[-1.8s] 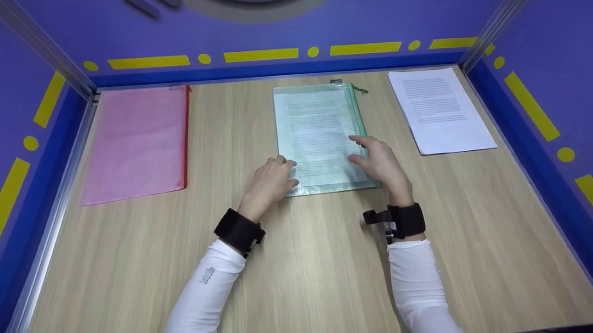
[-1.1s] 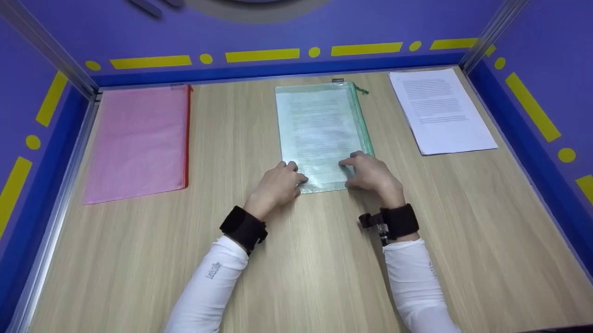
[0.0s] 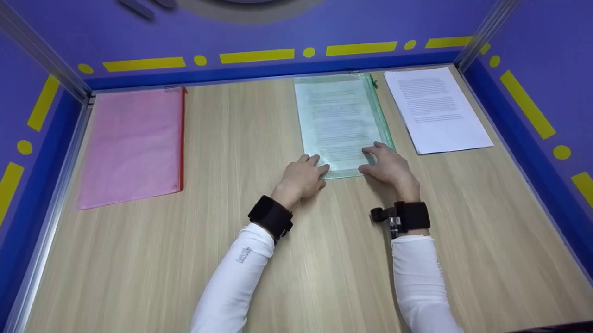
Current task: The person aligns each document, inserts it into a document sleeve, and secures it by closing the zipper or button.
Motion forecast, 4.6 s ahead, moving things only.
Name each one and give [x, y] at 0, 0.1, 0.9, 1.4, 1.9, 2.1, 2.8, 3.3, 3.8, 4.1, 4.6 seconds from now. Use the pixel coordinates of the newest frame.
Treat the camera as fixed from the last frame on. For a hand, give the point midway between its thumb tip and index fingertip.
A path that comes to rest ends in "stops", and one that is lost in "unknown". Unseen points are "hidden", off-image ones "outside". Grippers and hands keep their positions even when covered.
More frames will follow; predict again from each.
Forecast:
pink sleeve with red zipper: [134, 145] [134, 145] [134, 145] [134, 145] [134, 145] [134, 145] [134, 145] [134, 145] [138, 146] [153, 145] [182, 151]
left hand: [331, 177] [333, 177] [342, 176] [342, 177] [342, 178] [333, 177] [261, 164] [197, 166] [185, 174] [198, 172] [234, 177]

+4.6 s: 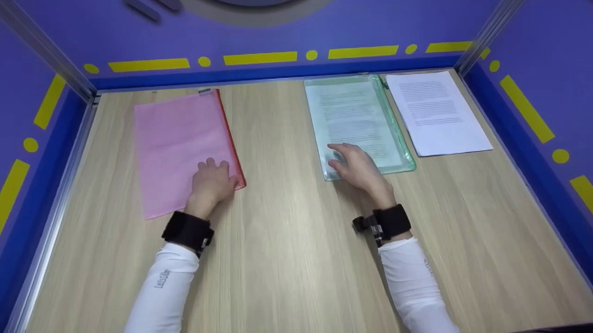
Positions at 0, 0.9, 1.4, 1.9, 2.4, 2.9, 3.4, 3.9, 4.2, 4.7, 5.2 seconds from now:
pink sleeve with red zipper: [185, 150] [228, 149] [228, 149] [228, 150] [231, 150] [230, 150] [230, 150] [232, 151] [247, 154] [255, 162] [256, 165]
left hand: [236, 177] [263, 181] [230, 183] [232, 184] [236, 184] [236, 184] [236, 185] [240, 185] [258, 187] [269, 193] [263, 192]
right hand: [331, 157] [330, 159] [324, 157] [313, 155] [299, 159] [311, 157] [304, 161] [287, 161] [285, 167] [305, 167] [310, 167]

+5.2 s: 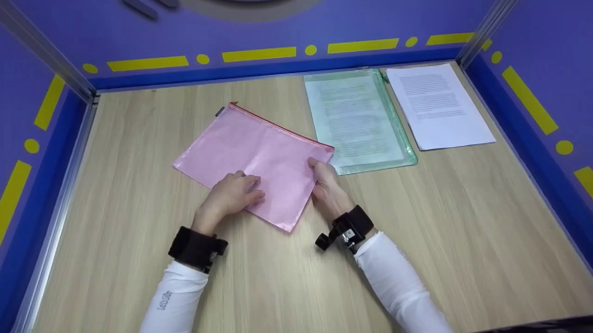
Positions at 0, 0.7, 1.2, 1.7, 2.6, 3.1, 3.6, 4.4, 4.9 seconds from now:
pink sleeve with red zipper: [257, 162] [259, 164] [260, 168] [262, 171] [283, 150] [286, 153] [283, 162] [282, 150] [281, 142]
left hand: [264, 189] [196, 161] [202, 162] [205, 160] [223, 155] [224, 149] [225, 134] [223, 125] [241, 129]
right hand: [310, 163] [310, 164] [310, 165] [312, 157] [343, 140] [345, 139] [342, 141] [355, 130] [327, 141]

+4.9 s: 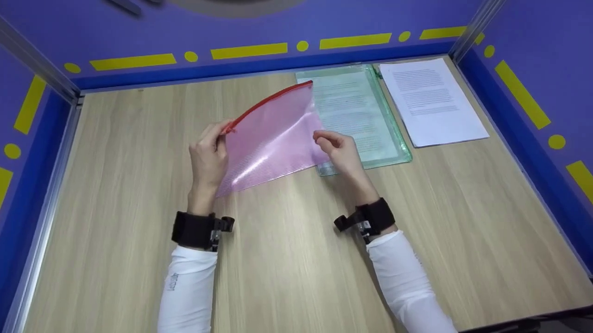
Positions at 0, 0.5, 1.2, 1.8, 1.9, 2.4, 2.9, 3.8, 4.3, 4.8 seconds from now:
pink sleeve with red zipper: [273, 142] [283, 142] [287, 138] [287, 138] [287, 138] [287, 139] [287, 138] [288, 139] [289, 142] [290, 147]
left hand: [232, 130] [253, 141] [271, 155] [271, 158] [272, 158] [277, 162] [279, 161] [276, 163] [272, 161] [260, 157]
right hand: [320, 140] [302, 152] [281, 163] [277, 174] [278, 174] [283, 169] [290, 161] [308, 149] [316, 144] [333, 139]

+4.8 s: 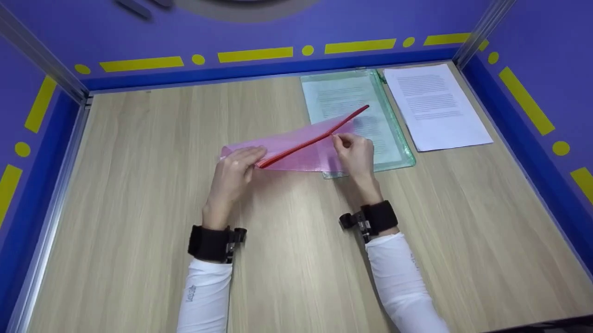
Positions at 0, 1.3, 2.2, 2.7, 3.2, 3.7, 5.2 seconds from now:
pink sleeve with red zipper: [295, 149] [293, 156] [290, 157] [302, 157] [301, 160] [298, 161] [297, 155]
left hand: [265, 158] [237, 155] [230, 155] [213, 152] [241, 158] [272, 179] [259, 161]
right hand: [337, 142] [353, 139] [367, 138] [388, 139] [385, 140] [382, 140] [354, 131]

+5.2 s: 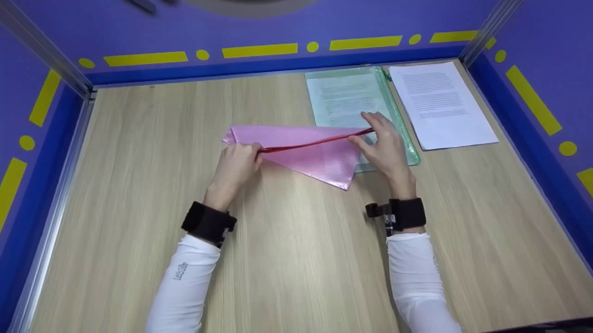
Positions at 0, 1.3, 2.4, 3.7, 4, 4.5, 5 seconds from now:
pink sleeve with red zipper: [301, 152] [288, 161] [278, 140] [256, 147] [254, 148] [254, 147] [246, 141]
left hand: [263, 158] [230, 133] [248, 156] [216, 165] [218, 163] [257, 186] [251, 183]
right hand: [359, 129] [333, 137] [327, 140] [306, 156] [306, 167] [310, 193] [295, 193]

